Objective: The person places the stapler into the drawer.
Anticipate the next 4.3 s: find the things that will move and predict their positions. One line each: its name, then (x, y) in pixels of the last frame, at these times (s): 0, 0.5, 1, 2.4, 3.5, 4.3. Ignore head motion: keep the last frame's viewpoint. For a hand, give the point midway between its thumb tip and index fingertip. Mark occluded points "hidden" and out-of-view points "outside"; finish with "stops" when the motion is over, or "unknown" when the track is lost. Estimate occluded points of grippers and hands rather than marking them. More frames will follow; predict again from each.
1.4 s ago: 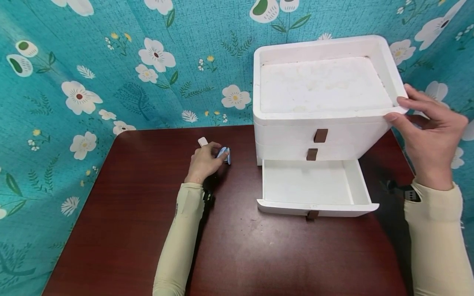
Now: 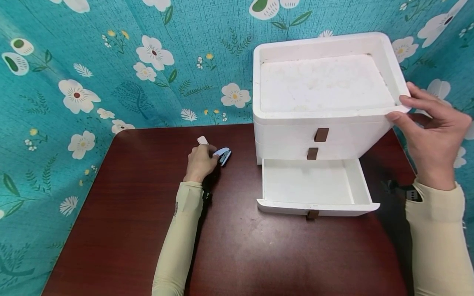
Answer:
small blue stapler: (223, 155) (225, 157) (226, 157) (234, 159) (274, 161) (316, 165)
left hand: (221, 151) (227, 154) (228, 155) (235, 157) (276, 160) (319, 164)

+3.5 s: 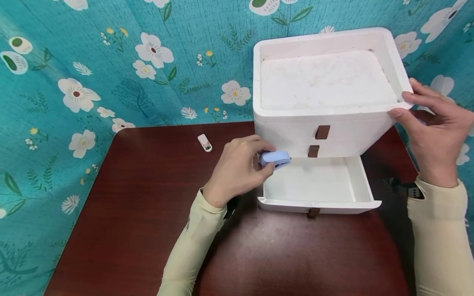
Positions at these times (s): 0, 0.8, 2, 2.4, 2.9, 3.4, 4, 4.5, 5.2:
small blue stapler: (275, 160) (317, 163) (337, 174) (336, 176) (336, 183) (337, 183) (338, 183) (335, 181) (335, 181)
left hand: (276, 158) (320, 162) (337, 170) (333, 171) (344, 176) (342, 177) (351, 176) (356, 178) (342, 172)

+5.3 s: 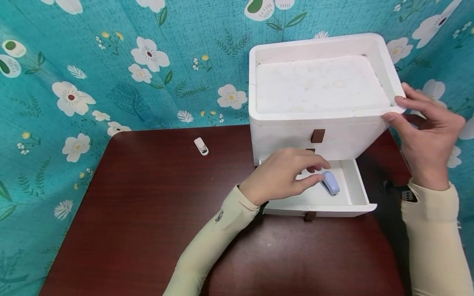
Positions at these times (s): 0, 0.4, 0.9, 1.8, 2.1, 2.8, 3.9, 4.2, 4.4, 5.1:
left hand: (332, 173) (315, 168) (275, 161) (213, 133) (205, 132) (204, 137) (202, 144) stops

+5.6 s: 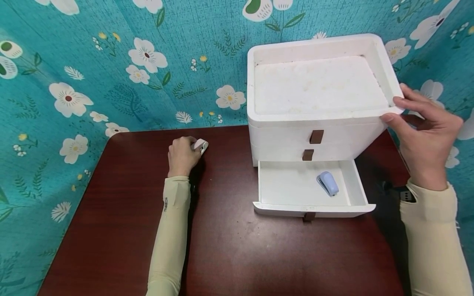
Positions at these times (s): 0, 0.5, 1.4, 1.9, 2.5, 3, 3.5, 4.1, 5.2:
small pink stapler: (201, 146) (197, 143) (206, 147) (224, 154) (242, 159) (261, 166) (277, 170) (296, 174) (322, 176)
left hand: (200, 144) (197, 140) (206, 144) (224, 152) (242, 159) (261, 164) (278, 168) (297, 172) (326, 172)

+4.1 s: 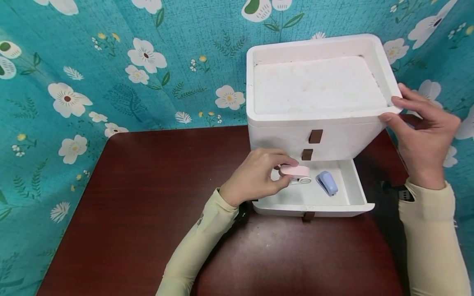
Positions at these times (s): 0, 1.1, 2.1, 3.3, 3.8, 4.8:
small pink stapler: (295, 173) (321, 175) (319, 181) (313, 189) stops
left hand: (297, 172) (325, 171) (323, 177) (317, 182) (316, 181) (329, 171)

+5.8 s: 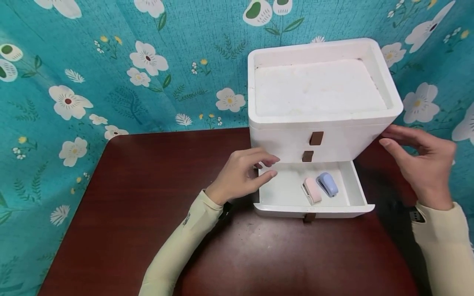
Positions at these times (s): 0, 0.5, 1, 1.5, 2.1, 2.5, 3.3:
white drawer with brown pull tab: (312, 191) (312, 191) (312, 191) (312, 191) (311, 192) (310, 189) (305, 170)
left hand: (281, 167) (268, 178) (262, 191) (260, 202) (263, 209) (262, 203) (260, 173)
right hand: (392, 132) (378, 158) (371, 175) (369, 188) (369, 209) (366, 207) (360, 172)

